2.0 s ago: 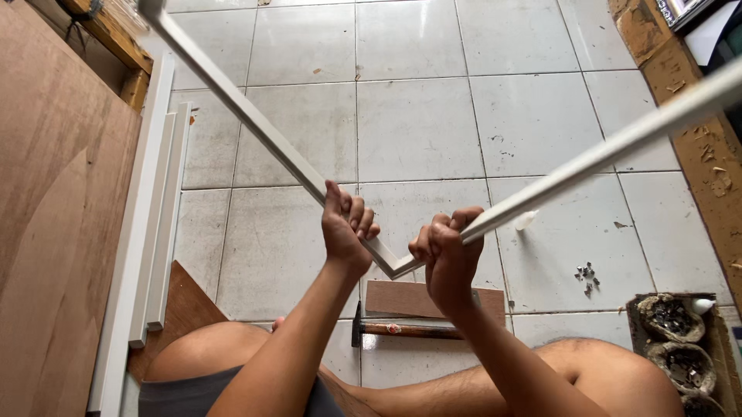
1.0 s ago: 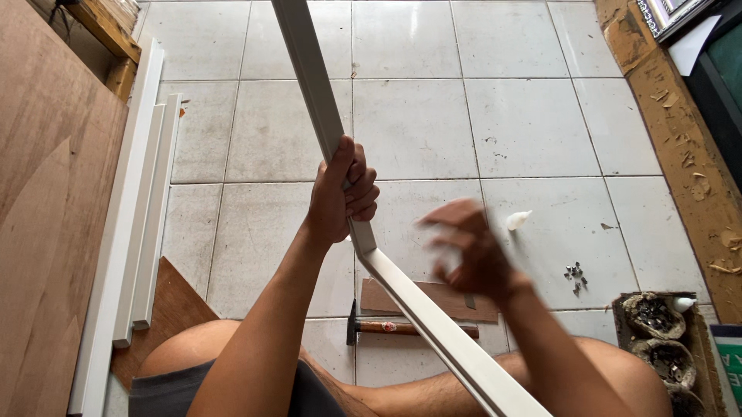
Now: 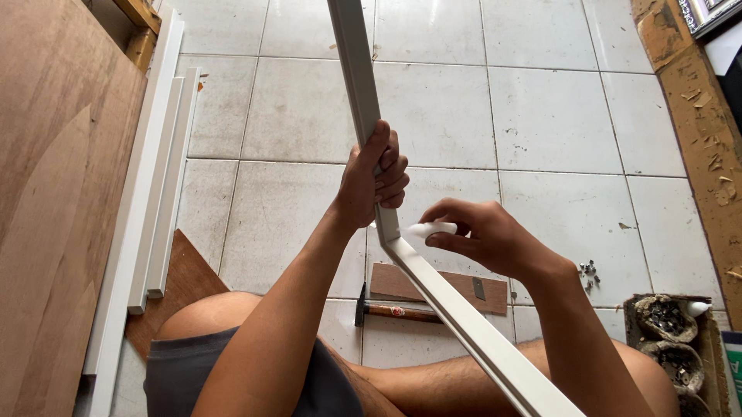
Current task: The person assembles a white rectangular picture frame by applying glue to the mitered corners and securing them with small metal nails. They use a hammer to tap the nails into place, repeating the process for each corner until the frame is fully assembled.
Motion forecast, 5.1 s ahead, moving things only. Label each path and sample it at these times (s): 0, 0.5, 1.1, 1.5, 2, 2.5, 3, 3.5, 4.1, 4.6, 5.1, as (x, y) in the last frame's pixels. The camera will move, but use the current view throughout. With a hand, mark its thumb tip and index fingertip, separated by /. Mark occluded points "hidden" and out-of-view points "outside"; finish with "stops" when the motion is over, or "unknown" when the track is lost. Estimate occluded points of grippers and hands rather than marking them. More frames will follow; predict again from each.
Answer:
small white glue bottle: (432, 229) (429, 226) (427, 227) (427, 227) (427, 227) (431, 223) (431, 223) (433, 222) (490, 211) stops
left hand: (381, 116)/(383, 163) (383, 117)/(384, 163) (382, 116)/(385, 163) (382, 117)/(384, 163) (381, 115)/(384, 163) (381, 115)/(383, 162) (383, 116)/(385, 162) (380, 115)/(382, 162) (371, 107)/(375, 156) (367, 107)/(374, 155) (365, 108)/(371, 156)
right hand: (433, 240)/(426, 222) (421, 241)/(419, 225) (418, 234)/(410, 224) (417, 235)/(408, 224) (420, 235)/(409, 224) (423, 230)/(415, 221) (424, 231)/(416, 220) (428, 231)/(420, 220) (484, 218)/(505, 193) (427, 252)/(435, 227) (412, 258)/(434, 215)

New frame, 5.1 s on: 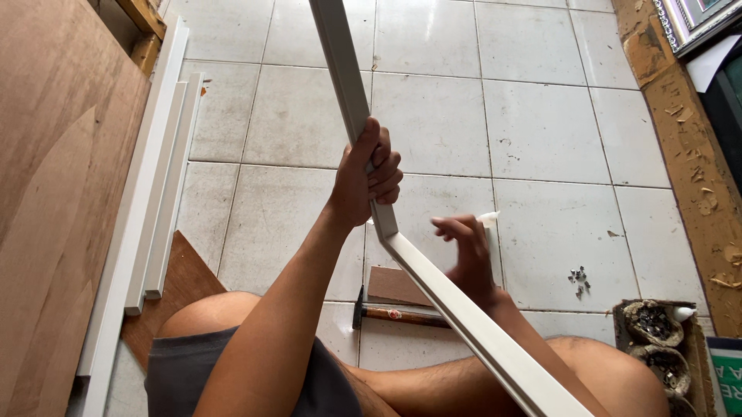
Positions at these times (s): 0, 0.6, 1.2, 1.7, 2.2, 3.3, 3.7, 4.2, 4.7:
white rectangular picture frame: (385, 222) (405, 238) (411, 264) (411, 269) (415, 266) (366, 249) (393, 253) (396, 256) (450, 245)
left hand: (370, 115)/(374, 160) (349, 135)/(362, 173) (337, 186)/(355, 211) (336, 201)/(351, 221) (333, 214)/(349, 230) (342, 145)/(370, 163) (368, 167)/(358, 170) (360, 169)/(349, 171) (335, 123)/(343, 130)
right hand: (411, 259)/(433, 218) (506, 199)/(543, 195) (457, 187)/(473, 170) (435, 198)/(447, 184) (452, 182)/(440, 178) (658, 210)/(633, 208) (502, 188)/(487, 191) (477, 195)/(474, 203) (477, 196)/(475, 197)

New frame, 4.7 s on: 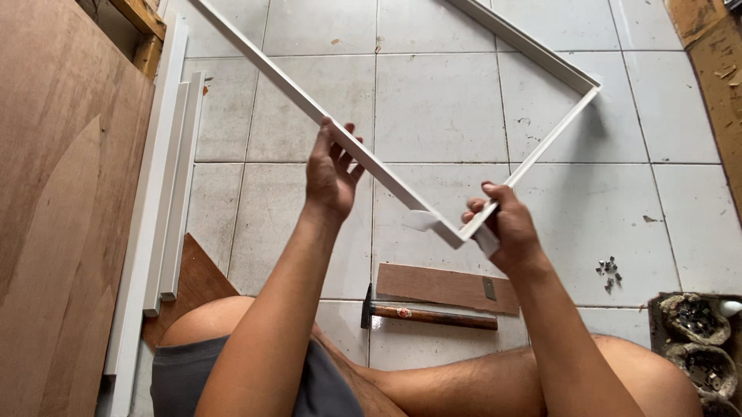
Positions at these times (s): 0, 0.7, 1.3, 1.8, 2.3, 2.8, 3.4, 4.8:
white rectangular picture frame: (458, 241) (385, 148) (403, 176) (437, 175) (393, 269) (424, 265) (424, 268) (427, 261)
left hand: (327, 118)/(338, 123) (366, 132)/(354, 133) (323, 150)/(325, 165) (487, 225)/(473, 191) (304, 165)/(283, 199) (347, 173)/(331, 179) (350, 173)/(334, 177) (370, 182)/(372, 195)
right hand: (489, 186)/(487, 186) (437, 207)/(434, 189) (536, 174)/(523, 183) (497, 175)/(453, 167) (525, 162)/(532, 146) (521, 162)/(521, 167) (519, 160)/(520, 164) (503, 162)/(502, 178)

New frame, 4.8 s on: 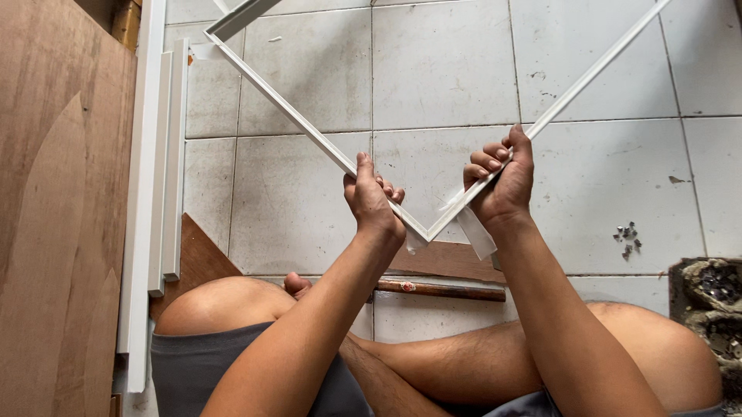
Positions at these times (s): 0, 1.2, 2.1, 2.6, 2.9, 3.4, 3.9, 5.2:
white rectangular picture frame: (428, 236) outside (414, 195) (429, 198) stops
left hand: (363, 154)/(367, 168) outside (391, 152)/(387, 144) (398, 171)/(397, 158) (435, 223)/(427, 163) (434, 213)/(421, 177) (437, 212)/(422, 178) (444, 210)/(422, 182)
right hand: (511, 124)/(509, 142) outside (492, 171)/(480, 162) (486, 177)/(485, 162) (453, 196)/(449, 177) (448, 193)/(446, 190) (472, 216)/(474, 198) (454, 197)/(448, 179)

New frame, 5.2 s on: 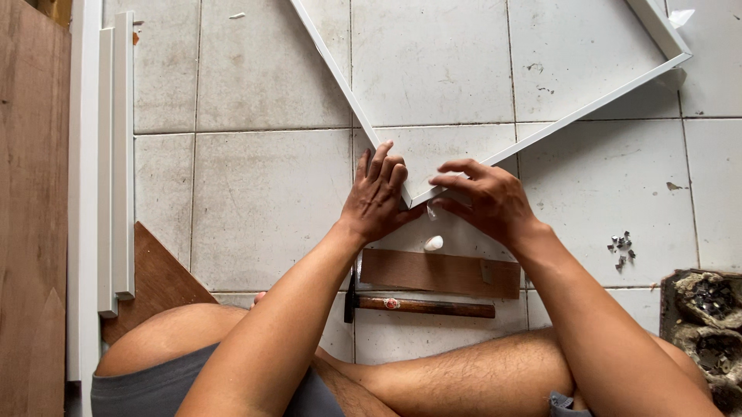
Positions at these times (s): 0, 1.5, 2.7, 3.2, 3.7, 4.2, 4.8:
small white glue bottle: (434, 243) (434, 243) (437, 215) stops
right hand: (437, 201)/(431, 180) (441, 196)/(427, 183) (436, 222)/(437, 217) stops

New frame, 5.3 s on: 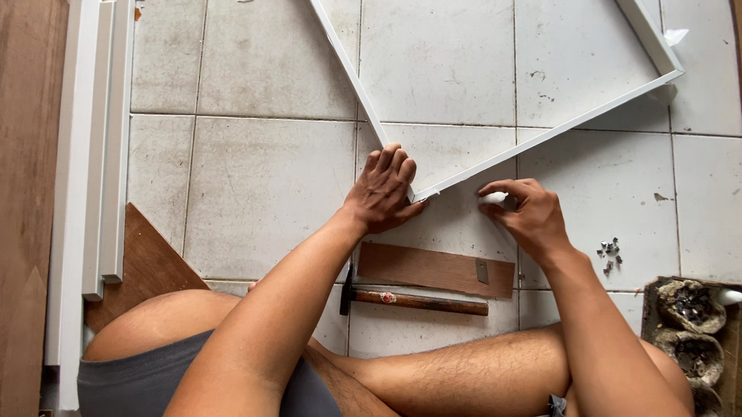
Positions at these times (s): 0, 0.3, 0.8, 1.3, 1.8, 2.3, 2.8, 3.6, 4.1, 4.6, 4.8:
left hand: (425, 204)/(407, 183) (426, 206)/(405, 184) (410, 203)/(405, 182) (424, 208)/(406, 183) (424, 209)/(407, 182) (422, 208)/(408, 182) (429, 207)/(406, 183) (420, 199)/(406, 182) (417, 200)/(406, 182) (420, 207)/(405, 176) (421, 206)/(408, 173)
right hand: (485, 210)/(483, 194) (480, 229)/(489, 228) (392, 254)/(426, 246) (493, 198)/(497, 180) (644, 247)/(643, 243) (611, 242)/(612, 243) (462, 196)/(459, 185) (420, 196)/(426, 152) (421, 198)/(426, 150) (373, 336)/(388, 299) (389, 298)/(395, 288)

